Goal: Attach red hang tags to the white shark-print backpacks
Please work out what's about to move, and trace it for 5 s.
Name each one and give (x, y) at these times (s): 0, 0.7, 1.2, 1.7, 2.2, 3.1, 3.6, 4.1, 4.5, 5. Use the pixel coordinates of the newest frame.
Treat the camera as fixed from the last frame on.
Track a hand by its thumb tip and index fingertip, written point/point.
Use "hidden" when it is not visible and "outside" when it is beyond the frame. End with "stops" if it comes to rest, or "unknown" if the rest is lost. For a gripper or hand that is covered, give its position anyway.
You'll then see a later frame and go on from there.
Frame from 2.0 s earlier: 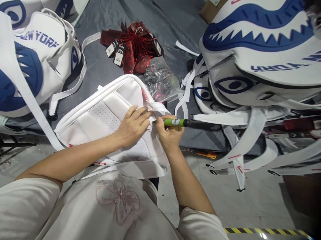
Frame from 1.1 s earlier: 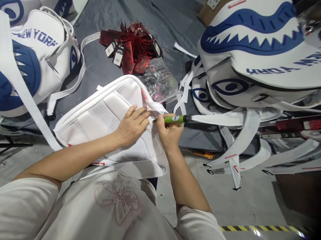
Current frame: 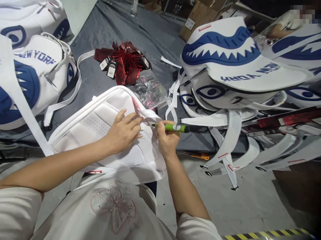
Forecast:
white shark-print backpack: (108, 135) (116, 149) (116, 146) (117, 144) (118, 143) (117, 143) (117, 143) (115, 142) (114, 142) (115, 146)
green-handled tool: (173, 127) (139, 154) (145, 124) (136, 121) (136, 120) (136, 129) (136, 130) (133, 129) (135, 130) (131, 131)
left hand: (139, 130)/(137, 128) (130, 115)/(144, 88) (125, 113)/(135, 93) (122, 122)/(138, 94) (125, 117)/(135, 96) (122, 114)/(132, 98) (123, 113)/(133, 98) (123, 111)/(133, 98) (124, 111)/(132, 98) (122, 114)/(133, 96)
right hand: (159, 121)/(159, 124) (133, 141)/(131, 135) (135, 123)/(146, 110) (130, 124)/(138, 108) (131, 122)/(138, 108) (132, 130)/(126, 127) (132, 130)/(126, 128) (131, 130)/(125, 126) (131, 131)/(126, 127) (126, 132)/(122, 127)

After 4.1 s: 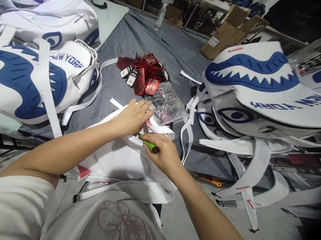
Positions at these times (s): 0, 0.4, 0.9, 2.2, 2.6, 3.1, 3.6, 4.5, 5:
white shark-print backpack: (128, 155) (127, 154) (127, 159) (124, 160) (124, 158) (124, 155) stops
green-handled tool: (149, 145) (152, 146) (149, 147) (138, 147) (135, 143) (131, 141) stops
left hand: (141, 124)/(153, 111) (142, 123)/(153, 111) (139, 126)/(154, 110) (118, 127)/(126, 99) (118, 125)/(122, 96) (119, 123)/(121, 97) (118, 123)/(122, 99) stops
right hand: (147, 145)/(141, 140) (148, 146)/(143, 141) (144, 147)/(139, 141) (130, 148)/(127, 140) (131, 144)/(125, 136) (127, 141)/(122, 133) stops

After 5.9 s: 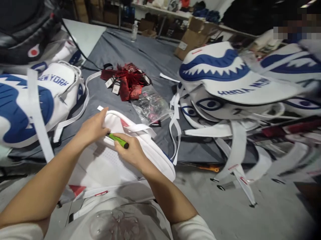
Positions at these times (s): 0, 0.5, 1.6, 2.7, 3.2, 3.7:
white shark-print backpack: (118, 159) (123, 160) (118, 176) (117, 163) (121, 165) (121, 165)
green-handled tool: (118, 140) (162, 129) (153, 174) (127, 145) (146, 146) (167, 148)
left hand: (109, 129)/(109, 108) (110, 128)/(109, 108) (125, 151)/(129, 153) (103, 145)/(93, 131) (102, 147)/(92, 131) (100, 143)/(92, 131)
right hand: (118, 143)/(112, 137) (163, 129)/(160, 125) (146, 158)/(140, 150) (128, 145)/(123, 145) (104, 139)/(102, 136) (141, 148)/(139, 149)

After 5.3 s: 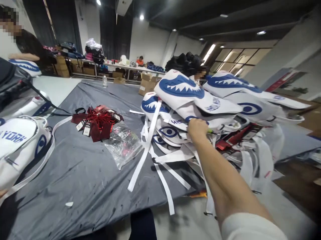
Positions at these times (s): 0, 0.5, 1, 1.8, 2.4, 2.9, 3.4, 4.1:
white shark-print backpack: (188, 100) (181, 115) stops
white shark-print backpack: (20, 150) outside outside (17, 228) (75, 222) (77, 231) (71, 209) (76, 209)
green-handled tool: (209, 131) hidden hidden hidden (151, 223) (100, 226) (137, 206) (131, 216)

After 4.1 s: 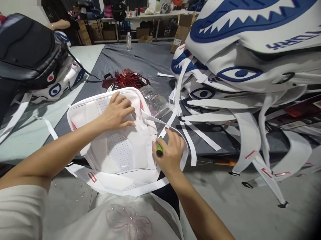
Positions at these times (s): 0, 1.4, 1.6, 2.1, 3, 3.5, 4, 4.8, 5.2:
white shark-print backpack: (118, 140) (115, 142) (116, 144) (119, 146) (110, 133) (110, 131) (110, 133) stops
green-handled tool: (160, 149) (133, 126) (133, 128) (133, 126) (159, 133) (159, 134) (156, 133) (155, 130) (155, 129)
left hand: (136, 126)/(134, 114) (117, 103)/(115, 98) (107, 97)/(105, 100) (110, 97)/(107, 100) (139, 128)/(137, 122) (138, 135)/(134, 132) stops
right hand: (154, 142)/(153, 139) (138, 124)/(136, 125) (138, 121)/(138, 125) (133, 121)/(134, 121) (150, 132)/(151, 127) (147, 129)/(148, 131) (144, 128)/(146, 131) stops

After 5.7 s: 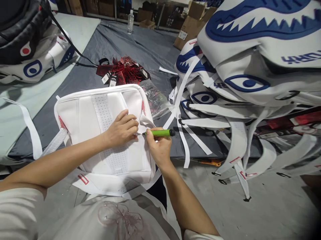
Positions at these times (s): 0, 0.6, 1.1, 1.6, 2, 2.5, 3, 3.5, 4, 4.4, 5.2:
white shark-print backpack: (106, 137) (106, 167) (130, 178) (128, 171) (126, 167) (127, 160) (128, 162) (126, 164) stops
green-handled tool: (160, 133) (166, 184) (157, 170) (154, 167) (155, 151) (142, 136) (150, 137) (149, 144) (144, 145) (144, 148) (143, 145)
left hand: (139, 135)/(135, 131) (137, 147)/(127, 138) (133, 144)/(141, 139) (136, 136)/(146, 116) (133, 135)/(146, 113) (130, 132)/(144, 112) (132, 132)/(142, 111) (131, 130)/(142, 112) (128, 129)/(138, 109) stops
right hand: (147, 130)/(147, 133) (153, 165)/(158, 161) (142, 158)/(141, 155) (143, 158)/(141, 152) (147, 142)/(146, 134) (144, 131)/(142, 122) (146, 135)/(149, 124) (140, 146)/(138, 140) (140, 145)/(134, 141) (139, 146)/(134, 141) (137, 144)/(133, 139)

